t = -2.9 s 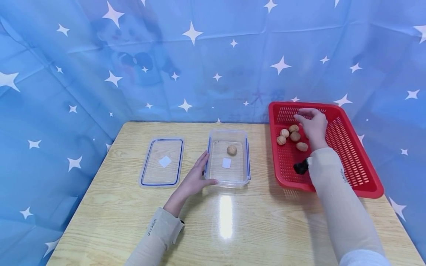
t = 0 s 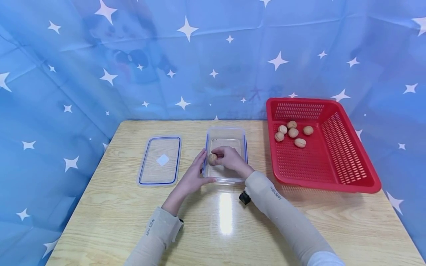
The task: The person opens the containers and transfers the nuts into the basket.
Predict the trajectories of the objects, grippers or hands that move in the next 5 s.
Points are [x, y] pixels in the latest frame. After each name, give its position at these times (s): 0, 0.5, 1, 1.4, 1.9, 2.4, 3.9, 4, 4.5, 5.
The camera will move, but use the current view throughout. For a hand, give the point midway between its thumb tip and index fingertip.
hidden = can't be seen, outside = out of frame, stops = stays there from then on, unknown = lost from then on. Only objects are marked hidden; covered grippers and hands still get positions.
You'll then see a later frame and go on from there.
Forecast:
light brown walnut: [212, 158] [212, 160] [212, 162] [212, 161] [212, 157] [213, 152] [269, 111] [274, 111] [285, 125] [287, 137]
right hand: [218, 157] [217, 160] [215, 162] [215, 161] [216, 157] [217, 151] [274, 108] [279, 108] [290, 123] [291, 136]

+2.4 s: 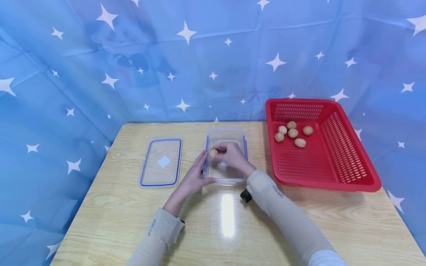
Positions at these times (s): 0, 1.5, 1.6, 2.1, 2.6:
light brown walnut: [213, 153] [268, 112] [273, 111] [284, 126] [287, 137]
right hand: [217, 152] [272, 109] [278, 108] [289, 123] [290, 136]

